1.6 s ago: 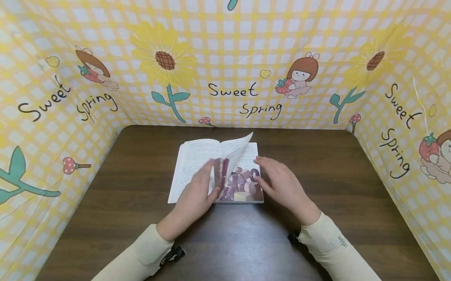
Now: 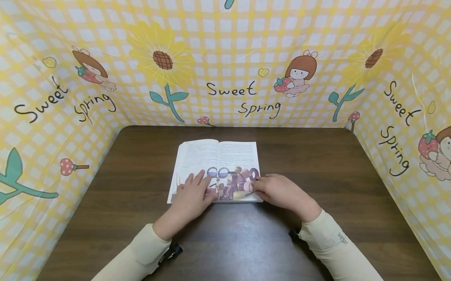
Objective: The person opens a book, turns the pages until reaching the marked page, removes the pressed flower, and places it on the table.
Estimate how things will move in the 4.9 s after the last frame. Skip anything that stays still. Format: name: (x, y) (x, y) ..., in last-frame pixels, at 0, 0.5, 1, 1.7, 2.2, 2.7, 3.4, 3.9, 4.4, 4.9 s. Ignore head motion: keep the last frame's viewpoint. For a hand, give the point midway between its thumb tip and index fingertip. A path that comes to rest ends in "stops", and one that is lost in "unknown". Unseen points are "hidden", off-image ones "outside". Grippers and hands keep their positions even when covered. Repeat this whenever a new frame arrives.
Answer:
left hand: (208, 184) (217, 194) (214, 188) (205, 175) (204, 182) (202, 185) (215, 195) (214, 191) (204, 174) (205, 182)
right hand: (248, 192) (247, 184) (244, 173) (242, 183) (243, 192) (249, 195) (250, 184) (244, 177) (243, 178) (243, 192)

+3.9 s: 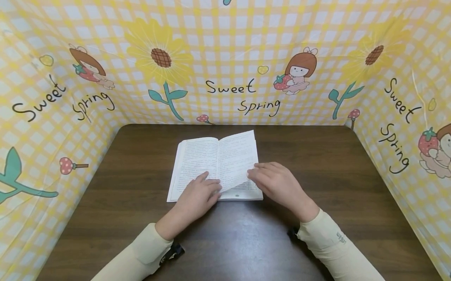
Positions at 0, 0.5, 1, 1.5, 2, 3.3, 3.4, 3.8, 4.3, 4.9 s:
left hand: (214, 190) (204, 173) (204, 180) (203, 182) (209, 185) (202, 169) (202, 171) (204, 176) (203, 182) (204, 182)
right hand: (243, 176) (243, 176) (243, 190) (248, 195) (251, 188) (246, 169) (245, 172) (243, 184) (244, 190) (249, 193)

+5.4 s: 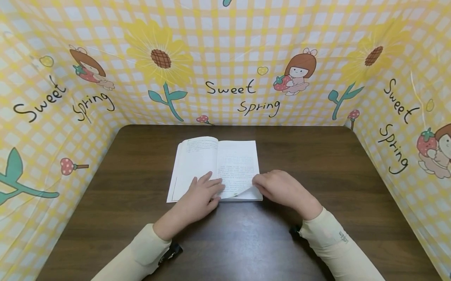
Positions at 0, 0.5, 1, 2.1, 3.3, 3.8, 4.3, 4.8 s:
left hand: (215, 192) (216, 192) (205, 170) (201, 182) (215, 194) (208, 177) (201, 173) (201, 179)
right hand: (252, 185) (242, 178) (244, 170) (246, 193) (241, 181) (246, 169) (245, 183) (243, 188)

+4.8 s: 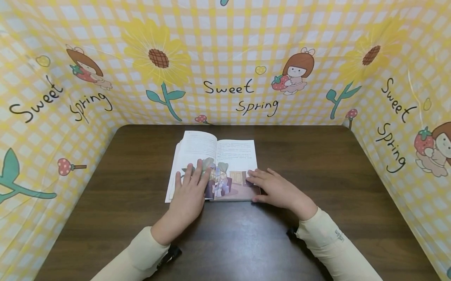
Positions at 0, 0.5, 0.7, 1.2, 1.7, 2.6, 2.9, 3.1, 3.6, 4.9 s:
left hand: (200, 179) (199, 185) (200, 184) (216, 192) (215, 192) (201, 170) (199, 172) (199, 175) (200, 183) (209, 179)
right hand: (242, 188) (244, 192) (247, 192) (245, 183) (241, 178) (244, 173) (244, 179) (243, 183) (243, 190) (243, 168)

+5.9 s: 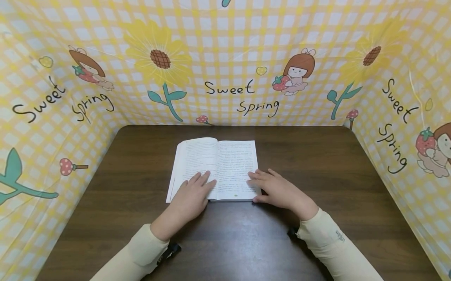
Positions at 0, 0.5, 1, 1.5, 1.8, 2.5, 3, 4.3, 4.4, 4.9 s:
left hand: (204, 186) (208, 188) (214, 193) (211, 186) (201, 170) (202, 180) (203, 184) (211, 181) (206, 173) (199, 171)
right hand: (243, 190) (250, 192) (245, 181) (241, 175) (245, 168) (242, 185) (244, 191) (241, 172) (243, 169) (242, 176)

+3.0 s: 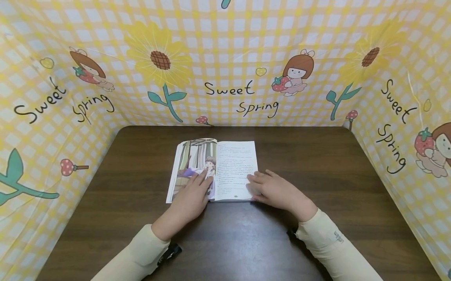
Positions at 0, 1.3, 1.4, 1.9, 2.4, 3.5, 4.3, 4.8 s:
left hand: (203, 184) (210, 181) (205, 173) (199, 172) (198, 178) (211, 187) (212, 192) (200, 169)
right hand: (243, 191) (241, 172) (242, 169) (242, 176) (241, 188) (251, 186) (240, 177) (244, 172)

